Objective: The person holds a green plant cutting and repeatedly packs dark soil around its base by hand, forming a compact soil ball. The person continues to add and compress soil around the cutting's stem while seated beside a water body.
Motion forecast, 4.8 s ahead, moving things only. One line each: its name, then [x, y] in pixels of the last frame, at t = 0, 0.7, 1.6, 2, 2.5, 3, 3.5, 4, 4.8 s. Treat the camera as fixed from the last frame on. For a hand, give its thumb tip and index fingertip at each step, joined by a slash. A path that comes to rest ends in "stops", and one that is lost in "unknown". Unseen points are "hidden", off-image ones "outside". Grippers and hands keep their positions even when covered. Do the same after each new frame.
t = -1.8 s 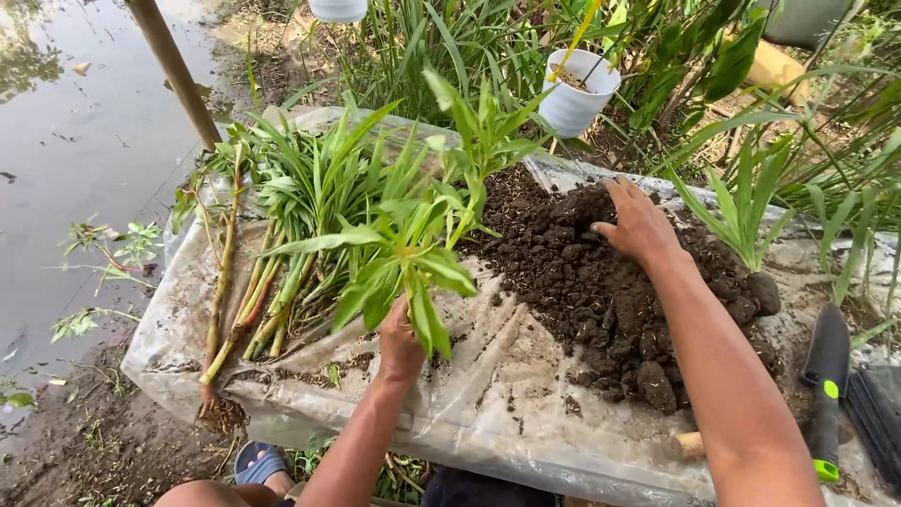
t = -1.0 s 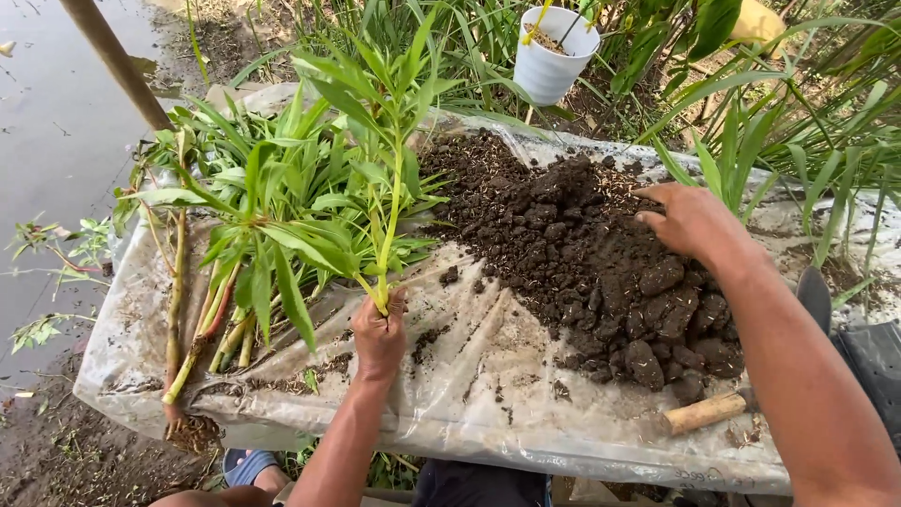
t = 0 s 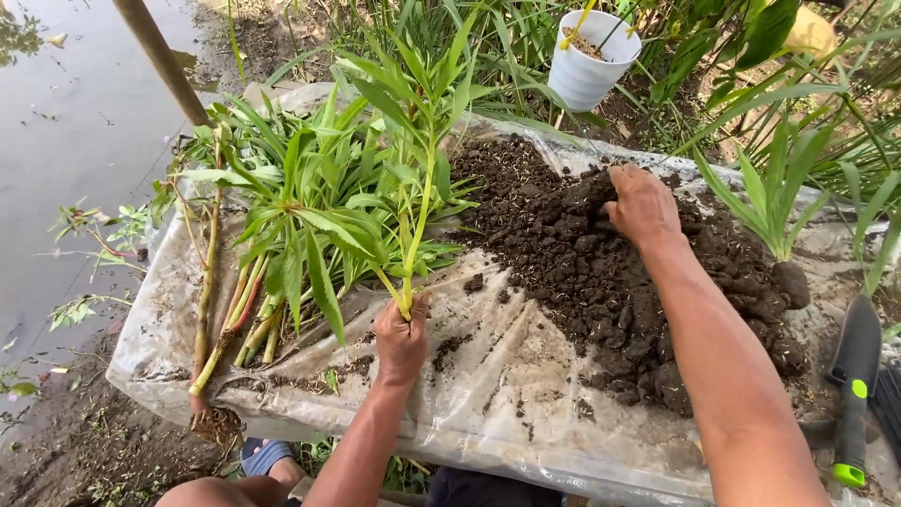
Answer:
leafy green plant cutting: [411, 190] [402, 180] [404, 178] [390, 177] [411, 180] [408, 176] [404, 166] [404, 174] [391, 175]
right hand: [605, 206]/[612, 176] [536, 217]/[539, 198] [611, 285]/[625, 253] [619, 279]/[626, 262] [630, 282]/[629, 258] [628, 276]/[628, 258] [623, 271]/[619, 241] [615, 257]/[620, 244] [518, 313]/[509, 284]

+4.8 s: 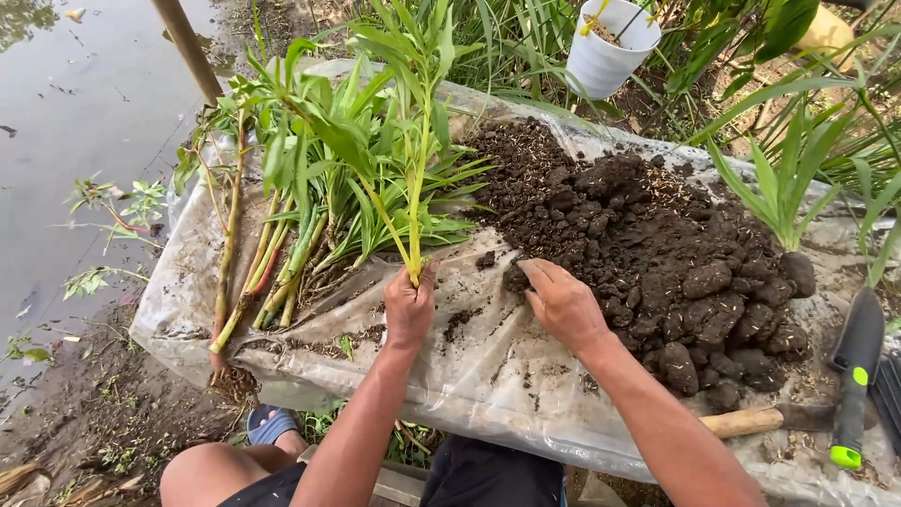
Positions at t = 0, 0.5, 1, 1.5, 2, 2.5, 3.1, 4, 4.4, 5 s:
leafy green plant cutting: [408, 152] [406, 154] [402, 147] [398, 150] [396, 153] [393, 150] [368, 148] [349, 146] [361, 150] [307, 167]
dark soil ball: hidden hidden [574, 303] [535, 267] [517, 265] [518, 286] [474, 290] [448, 297] [457, 302] [432, 289]
crumbly dark soil clump: [517, 277] [517, 286] [522, 295] stops
left hand: [434, 266]/[431, 287] [435, 264]/[433, 285] [434, 263]/[434, 288] [428, 263]/[430, 289] [431, 266]/[432, 292] [430, 263]/[431, 292] [417, 261]/[423, 287] [413, 255]/[421, 282] [421, 258]/[426, 282] [405, 257]/[426, 270]
right hand: [527, 294]/[519, 265] [535, 303]/[527, 285] [572, 294]/[563, 279] [548, 225]/[532, 251] [525, 253]/[512, 237] [515, 246]/[503, 273] [456, 299]/[453, 267] [440, 307]/[441, 290] [449, 311]/[449, 295] [439, 307]/[441, 279]

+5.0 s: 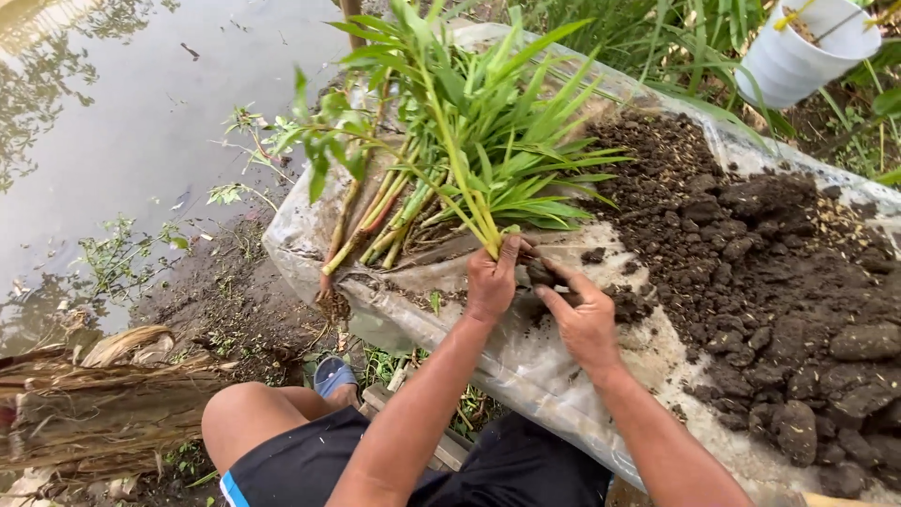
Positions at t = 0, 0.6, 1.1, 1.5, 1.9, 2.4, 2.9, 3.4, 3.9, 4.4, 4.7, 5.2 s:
leafy green plant cutting: [443, 127] [467, 121] [466, 122] [500, 124] [464, 121] [468, 124] [500, 110] [440, 142] [558, 111] [523, 115] [546, 110] [464, 99]
dark soil ball: [535, 270] [533, 271] [533, 277] [537, 283] [536, 281] [516, 270] [516, 267] [545, 271] [551, 277] [532, 287] [540, 282] [543, 277]
left hand: [516, 232]/[533, 250] [530, 238]/[548, 249] [527, 237]/[544, 262] [545, 248]/[533, 254] [548, 246]/[543, 250] [512, 239]/[511, 242] [489, 241]/[516, 234] [523, 245]/[536, 231] [552, 242]/[569, 230] [543, 255]/[555, 255] [533, 264]/[536, 261] [543, 250]/[548, 254]
right hand: [538, 289]/[546, 262] [535, 284]/[533, 262] [530, 280]/[531, 260] [525, 285]/[526, 266] [516, 288]/[532, 275] [533, 278]/[533, 262] [521, 283]/[530, 256] [526, 278]/[543, 246] [524, 285]/[523, 252] [519, 291]/[517, 263] [518, 288]/[528, 250] [520, 290]/[523, 259]

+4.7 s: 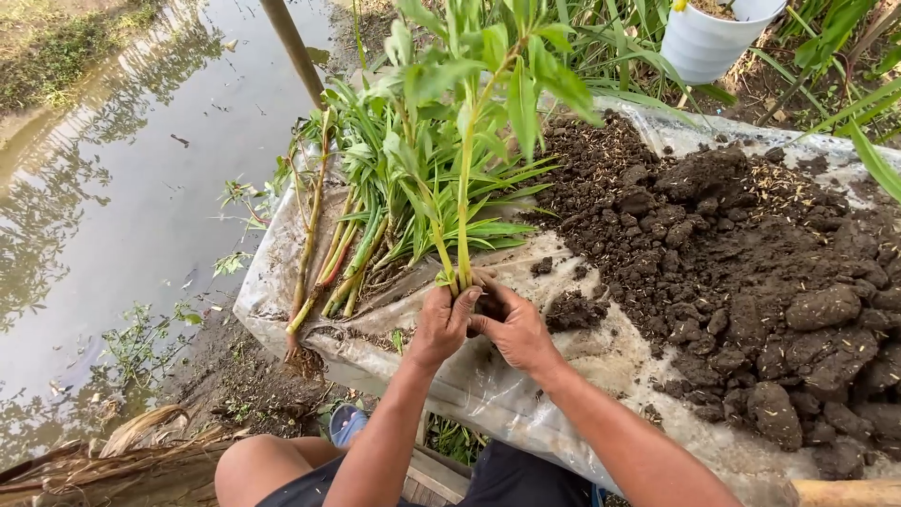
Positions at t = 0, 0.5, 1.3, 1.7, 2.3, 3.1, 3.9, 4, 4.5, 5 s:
leafy green plant cutting: [458, 141] [363, 150] [374, 140] [514, 178] [453, 176] [427, 162] [417, 172] [418, 170] [391, 170] [349, 191]
crumbly dark soil clump: [573, 311] [573, 311] [573, 311] [573, 311] [573, 311] [573, 311] [556, 307] [556, 306] [565, 289] [560, 292]
left hand: [474, 289]/[479, 285] [469, 277]/[478, 280] [478, 280]/[484, 288] [501, 311]/[489, 324] [503, 304]/[491, 306] [482, 293]/[482, 302] [480, 293]/[480, 298] [480, 293]/[480, 299] [476, 288]/[479, 293] [473, 289]/[471, 286]
right hand: [464, 315]/[473, 275] [464, 318]/[466, 286] [497, 282]/[498, 269] [488, 289]/[493, 277] [499, 287]/[489, 269] [577, 323]/[589, 282] [574, 307]/[572, 292] [566, 312]/[568, 297] [559, 294]/[567, 278] [480, 306]/[481, 290]

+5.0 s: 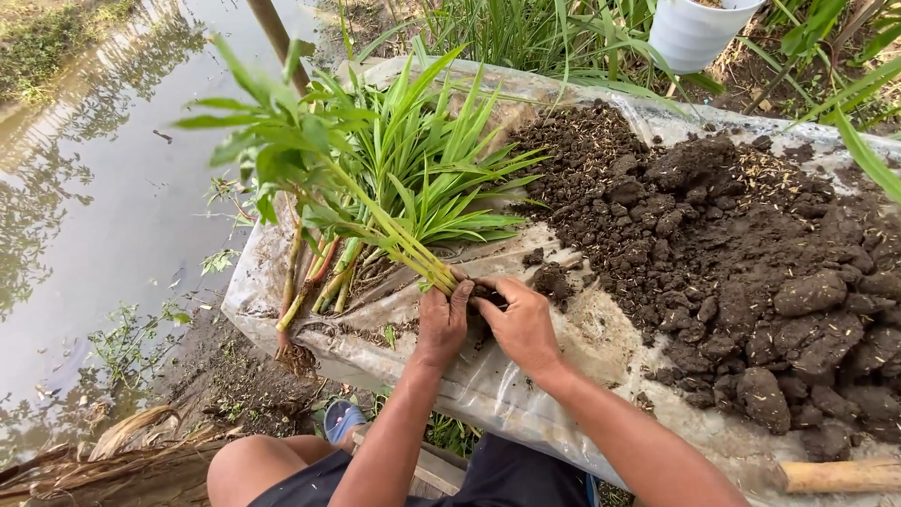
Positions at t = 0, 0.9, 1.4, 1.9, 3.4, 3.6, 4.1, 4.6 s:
leafy green plant cutting: [338, 183] [429, 154] [379, 164] [422, 155] [403, 160] [403, 161] [359, 168] [383, 165]
dark soil ball: [483, 297] [475, 305] [470, 309] [475, 312] [443, 300] [449, 302] [452, 305] [463, 309]
crumbly dark soil clump: [552, 283] [552, 283] [552, 283] [552, 283] [535, 275] [519, 297] [515, 288] [516, 287]
left hand: [466, 281]/[463, 278] [479, 289]/[467, 291] [452, 277]/[458, 287] [457, 284]/[462, 299] [478, 294]/[461, 312] [451, 289]/[456, 309] [448, 284]/[462, 298] [458, 284]/[466, 284]
right hand: [473, 298]/[473, 282] [465, 308]/[470, 312] [461, 339]/[460, 269] [469, 339]/[461, 283] [541, 290]/[541, 272] [529, 301]/[523, 285] [524, 278]/[530, 265] [477, 313]/[465, 292]

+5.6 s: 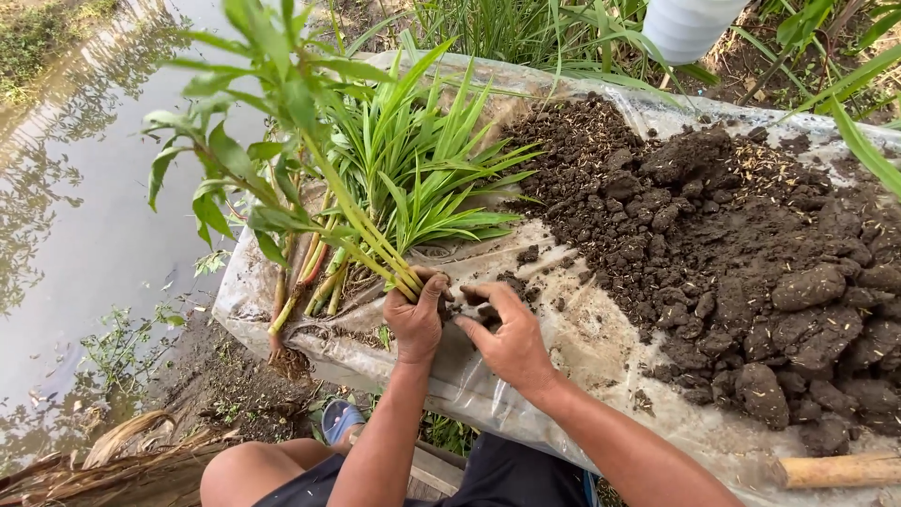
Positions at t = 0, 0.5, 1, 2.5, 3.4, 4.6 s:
leafy green plant cutting: [310, 169] [436, 154] [460, 166] [402, 156] [339, 161] [429, 155]
dark soil ball: [449, 306] [473, 310] [461, 311] [475, 296] [442, 293] [465, 302]
left hand: [441, 274]/[436, 274] [465, 286]/[468, 293] [430, 290]/[472, 297] [460, 291]/[463, 254] [467, 278]/[462, 276] [483, 293]/[472, 287]
right hand: [456, 321]/[465, 290] [449, 329]/[457, 286] [457, 315]/[457, 290] [464, 306]/[467, 271] [533, 265]/[530, 248] [500, 298]/[494, 279]

